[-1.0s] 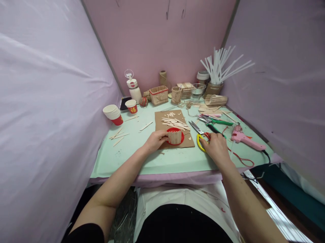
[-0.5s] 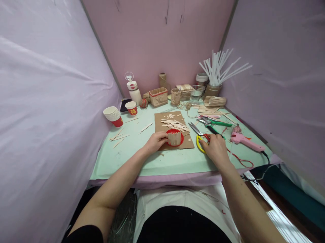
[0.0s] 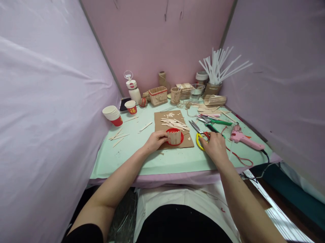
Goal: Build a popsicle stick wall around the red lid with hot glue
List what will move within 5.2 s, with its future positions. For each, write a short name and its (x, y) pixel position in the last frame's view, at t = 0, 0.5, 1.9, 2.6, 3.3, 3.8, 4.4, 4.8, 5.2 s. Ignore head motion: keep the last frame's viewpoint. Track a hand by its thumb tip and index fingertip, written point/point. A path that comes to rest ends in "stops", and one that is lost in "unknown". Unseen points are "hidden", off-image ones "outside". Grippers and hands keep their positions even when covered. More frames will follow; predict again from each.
pink hot glue gun: (243, 138) (243, 138) (243, 137) (242, 138) (247, 135) (276, 128) (247, 138) (217, 147) (196, 158)
left hand: (169, 138)/(171, 140) (169, 139)/(171, 140) (170, 140)/(172, 141) (170, 140)/(172, 141) (170, 139)/(173, 140) (170, 140)/(173, 140) (169, 138)/(171, 140) (161, 132)/(158, 133) (160, 137)/(159, 138)
right hand: (201, 136)/(207, 134) (190, 140)/(193, 134) (237, 139)/(250, 133) (240, 139)/(246, 136) (246, 137)/(248, 137) (268, 133)/(262, 134) (246, 144)/(232, 139) (216, 155)/(202, 152) (196, 166)/(188, 166)

